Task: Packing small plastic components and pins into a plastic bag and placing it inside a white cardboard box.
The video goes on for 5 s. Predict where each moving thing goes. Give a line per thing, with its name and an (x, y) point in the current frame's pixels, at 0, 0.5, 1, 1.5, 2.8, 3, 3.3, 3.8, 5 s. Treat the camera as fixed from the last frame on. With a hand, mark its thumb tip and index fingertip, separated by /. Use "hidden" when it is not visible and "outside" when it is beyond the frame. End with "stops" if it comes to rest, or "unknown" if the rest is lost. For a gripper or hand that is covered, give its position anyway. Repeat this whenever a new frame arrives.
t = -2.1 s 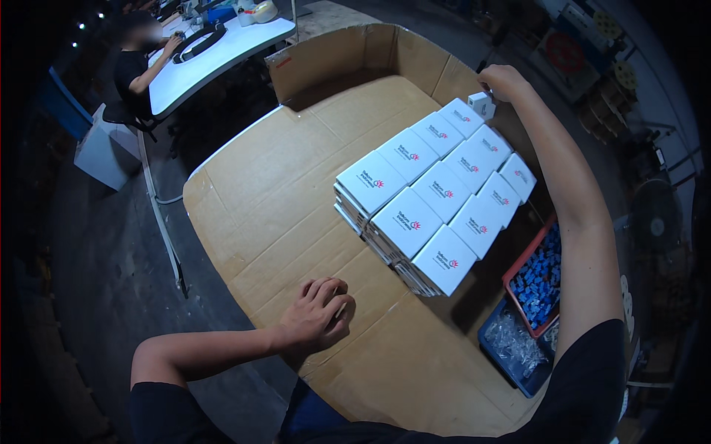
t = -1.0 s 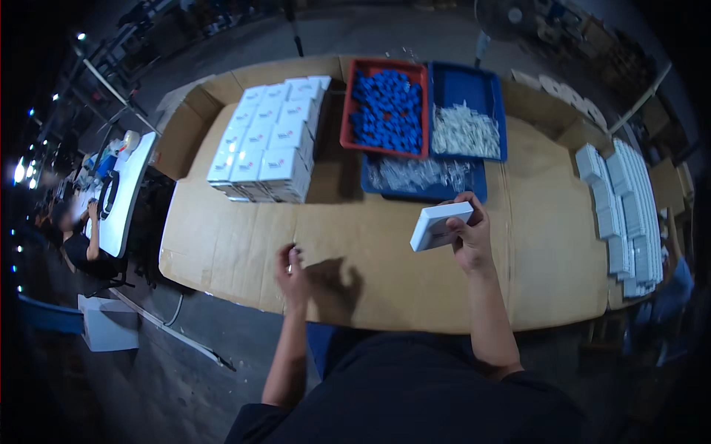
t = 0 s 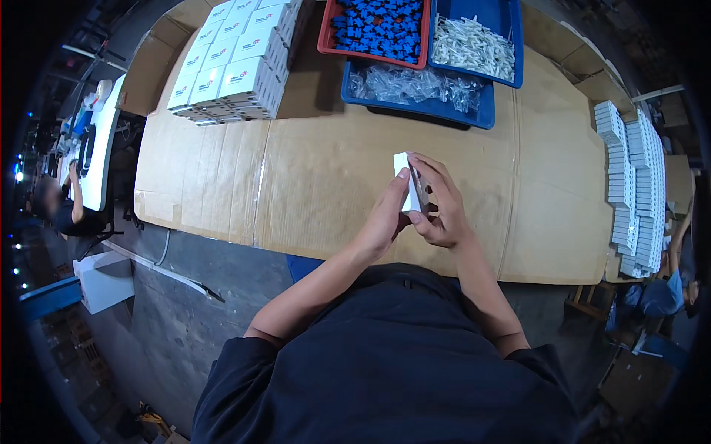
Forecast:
small white box with logo: (409, 183) (412, 184) (408, 183) (407, 183) (401, 183) (403, 183) (403, 187) (391, 190) (392, 198)
left hand: (400, 170)/(423, 177) (405, 174)/(424, 184) (402, 173)/(422, 188) (400, 174)/(420, 187) (408, 197)/(393, 154) (409, 197)/(393, 154) (419, 215)/(389, 151) (418, 225)/(383, 153) (399, 218)/(387, 171)
right hand: (409, 211)/(414, 160) (415, 211)/(418, 163) (418, 206)/(413, 165) (419, 206)/(412, 164) (410, 213)/(408, 181) (411, 213)/(409, 181) (433, 185)/(413, 170) (396, 191)/(392, 169) (405, 201)/(390, 186)

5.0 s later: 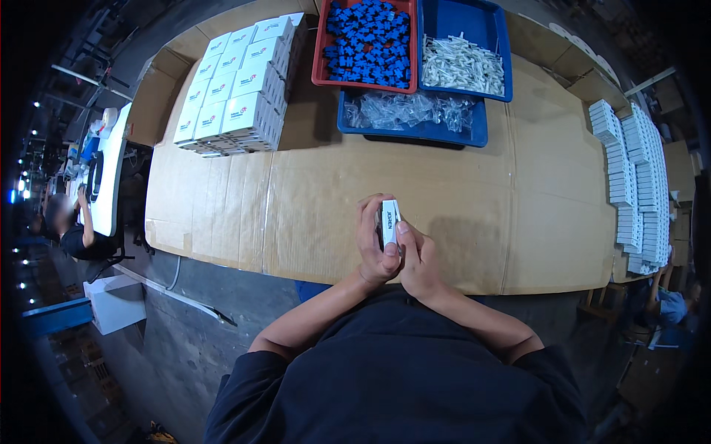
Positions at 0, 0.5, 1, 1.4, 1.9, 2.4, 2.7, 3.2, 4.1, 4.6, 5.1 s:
small white box with logo: (390, 224) (389, 227) (385, 232) (391, 227) (391, 227) (389, 212) (375, 202) (403, 224) (399, 215) (397, 215) (404, 209)
left hand: (396, 243)/(384, 198) (392, 247)/(381, 201) (394, 255)/(379, 202) (405, 265)/(383, 194) (389, 246)/(387, 194) (397, 239)/(379, 178) (354, 206)/(369, 172) (377, 207)/(412, 207) (385, 204)/(408, 204) (384, 205)/(408, 205) (418, 236)/(403, 193)
right hand: (402, 227)/(388, 212) (401, 228)/(389, 212) (399, 235)/(388, 214) (395, 223)/(389, 202) (401, 225)/(390, 204) (403, 214)/(392, 191) (389, 245)/(397, 201) (394, 255)/(404, 199) (398, 243)/(398, 196) (408, 238)/(399, 195) (431, 231)/(409, 184)

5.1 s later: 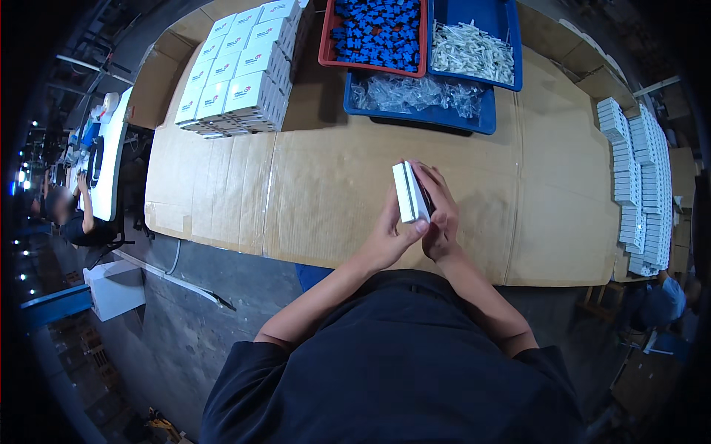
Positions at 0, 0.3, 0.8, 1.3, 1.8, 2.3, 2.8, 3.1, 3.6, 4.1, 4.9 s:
small white box with logo: (411, 192) (383, 188) (389, 185) (389, 189) (395, 185) (407, 191) (405, 187) (391, 181) (388, 186) (405, 206) (397, 199)
left hand: (424, 220)/(409, 176) (376, 184)/(374, 161) (381, 181)/(402, 182) (382, 186)/(404, 192) (395, 190)/(380, 157) (413, 216)/(391, 165) (413, 217)/(384, 156) (392, 183)/(383, 154) (385, 193)/(377, 159) (412, 241)/(406, 177) (409, 224)/(387, 164)
right hand: (439, 215)/(417, 167) (415, 213)/(406, 173) (405, 208)/(401, 179) (410, 207)/(402, 184) (414, 199)/(406, 174) (415, 207)/(415, 176) (412, 195)/(406, 176) (398, 208)/(402, 176) (401, 213)/(398, 183) (420, 193)/(391, 201) (404, 199)/(397, 182)

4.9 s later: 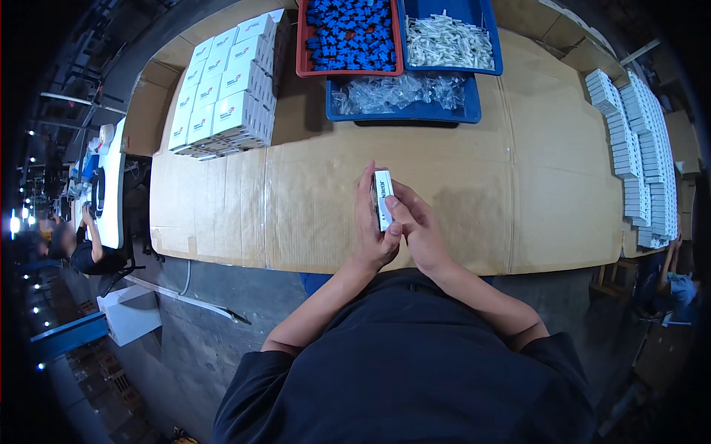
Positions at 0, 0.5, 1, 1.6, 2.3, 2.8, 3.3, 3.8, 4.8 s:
small white box with logo: (384, 200) (382, 205) (383, 202) (404, 197) (415, 186) (394, 185) (393, 186) (389, 189) (399, 190)
left hand: (397, 223)/(371, 167) (393, 220)/(373, 175) (392, 219)/(370, 172) (373, 185)/(407, 176) (414, 211)/(396, 172) (388, 186)/(390, 170) (391, 189)/(394, 175) (390, 191)/(387, 172) (410, 220)/(386, 165)
right hand: (391, 199)/(384, 182) (394, 201)/(377, 199) (395, 198)/(378, 199) (397, 230)/(404, 176) (446, 194)/(415, 161) (410, 210)/(404, 179) (413, 201)/(405, 178) (411, 204)/(401, 179) (409, 207)/(404, 176)

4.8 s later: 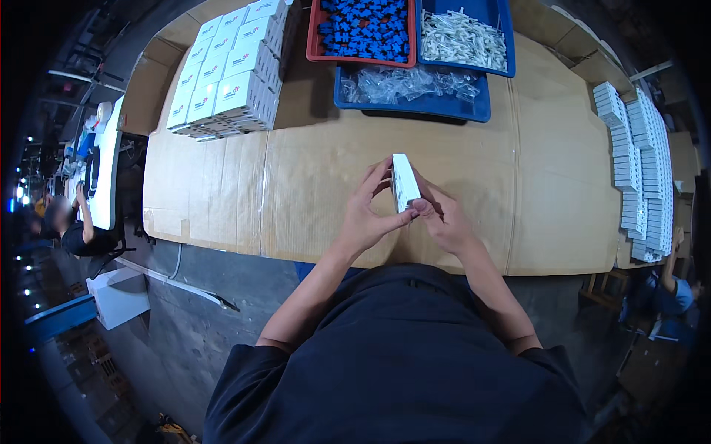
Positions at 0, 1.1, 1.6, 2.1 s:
small white box with logo: (405, 183) (382, 183) (380, 185) (382, 191)
left hand: (414, 214)/(393, 157) (380, 176)/(376, 151) (376, 187)/(373, 153) (377, 197)/(375, 157)
right hand: (415, 201)/(411, 170) (391, 215)/(394, 182) (393, 219)/(389, 185) (394, 223)/(393, 186)

